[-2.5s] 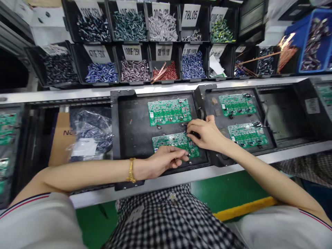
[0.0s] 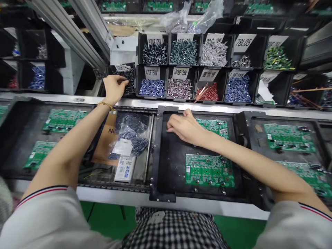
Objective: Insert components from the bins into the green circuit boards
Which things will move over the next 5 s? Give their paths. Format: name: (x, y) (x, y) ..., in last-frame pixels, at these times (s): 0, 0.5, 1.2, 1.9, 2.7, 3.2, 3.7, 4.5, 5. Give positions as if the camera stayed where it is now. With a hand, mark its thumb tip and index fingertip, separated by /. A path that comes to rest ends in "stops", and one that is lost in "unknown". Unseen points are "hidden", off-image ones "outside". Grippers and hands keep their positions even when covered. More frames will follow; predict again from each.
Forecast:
left hand: (129, 80)/(127, 79) (126, 74)/(125, 76) (137, 67)/(133, 71) (218, 124)/(225, 120) (222, 132)/(227, 133) (218, 129)/(225, 133) (223, 139)/(233, 144) (227, 162)/(229, 163) (226, 154)/(226, 164)
right hand: (166, 127)/(167, 129) (224, 86)/(220, 91) (240, 81)/(235, 82) (225, 123)/(217, 123) (229, 119)/(224, 123) (226, 119)/(223, 122) (236, 142)/(230, 142) (231, 156)/(229, 158) (231, 158)/(229, 161)

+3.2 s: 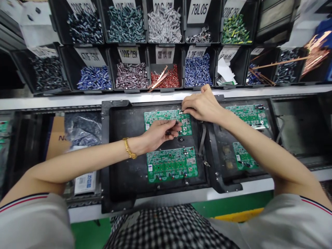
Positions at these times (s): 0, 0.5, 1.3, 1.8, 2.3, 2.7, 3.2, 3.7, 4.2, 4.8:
handful of black capacitors: hidden hidden hidden hidden hidden hidden hidden (76, 16) (125, 70) (181, 131)
left hand: (175, 122)/(181, 126) (180, 132)/(186, 138) (183, 157)/(186, 157) (182, 148)/(183, 159) (180, 165)/(184, 170) (181, 149)/(180, 158) (115, 52)/(124, 57) outside/(79, 18) (144, 91)/(148, 90) (186, 119)/(191, 128)
right hand: (185, 109)/(184, 112) (189, 135)/(184, 135) (191, 148)/(191, 149) (190, 151)/(190, 153) (193, 146)/(191, 149) (190, 147)/(191, 149) (190, 112)/(187, 114) (187, 107)/(186, 110) (187, 107)/(186, 110) (193, 106)/(194, 109)

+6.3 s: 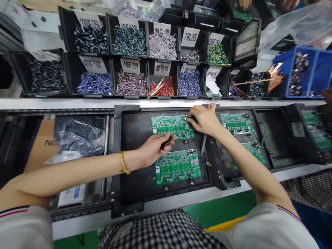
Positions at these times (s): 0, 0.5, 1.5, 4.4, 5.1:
handful of black capacitors: (167, 142) (164, 146) (158, 153) hidden hidden
left hand: (170, 135)/(175, 139) (159, 148)/(164, 150) (160, 147)/(164, 155) unknown
right hand: (189, 119)/(191, 118) (158, 133)/(158, 134) (166, 142)/(165, 146) (161, 176)/(158, 168) (196, 122)/(193, 123)

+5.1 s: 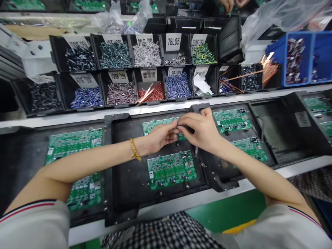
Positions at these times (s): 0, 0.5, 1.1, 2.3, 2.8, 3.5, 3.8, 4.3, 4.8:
left hand: (178, 119)/(179, 128) (175, 128)/(180, 127) (174, 124)/(177, 133) (138, 40)/(143, 34) (177, 108)/(182, 115) (166, 99)/(165, 103) (151, 61)/(141, 57) unknown
right hand: (182, 124)/(180, 126) (185, 119)/(187, 122) (180, 123)/(181, 126) (196, 154)/(193, 157) (195, 156)/(194, 160) (184, 127)/(183, 128) (185, 121)/(184, 125) stops

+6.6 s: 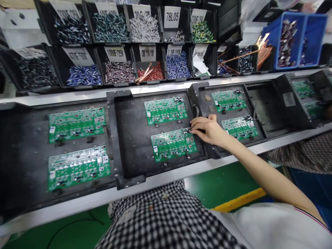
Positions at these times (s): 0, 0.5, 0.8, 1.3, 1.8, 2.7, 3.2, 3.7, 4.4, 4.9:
bunch of copper strips: (145, 73) (145, 73) (145, 73) (146, 65) (154, 26) (156, 43) (157, 50) (174, 53) (197, 59) (180, 77)
black tray with two green circuit boards: (158, 135) (173, 132) (181, 130) (196, 126) stops
black tray with two green circuit boards: (60, 156) (73, 152) (83, 150) (101, 145) (107, 141) stops
single copper strip: hidden hidden hidden hidden hidden hidden hidden hidden (216, 70) (192, 111)
right hand: (192, 130)/(193, 134) (208, 128)/(208, 130) (197, 115)/(201, 111) (148, 66)/(146, 72) (148, 33)/(151, 39) (204, 74)/(197, 78) (200, 100)/(188, 103) (199, 94)/(191, 95) (213, 71)/(207, 73) (199, 106)/(188, 111)

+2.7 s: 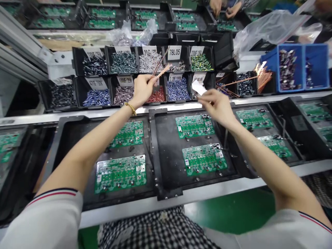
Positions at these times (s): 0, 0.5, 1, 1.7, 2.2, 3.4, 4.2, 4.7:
bunch of copper strips: (158, 73) (159, 78) (172, 83) (190, 89) (176, 102) (188, 127) (201, 144) (156, 95)
single copper strip: hidden hidden hidden (209, 98) (190, 131) hidden hidden hidden
single copper strip: hidden hidden hidden hidden hidden hidden (217, 137) (201, 165)
right hand: (199, 100)/(193, 102) (198, 121)/(187, 123) (196, 117)/(189, 116) (206, 99)/(201, 100) (197, 127)/(187, 130) (210, 153)/(195, 155) (210, 144)/(205, 143) (210, 164)/(197, 163)

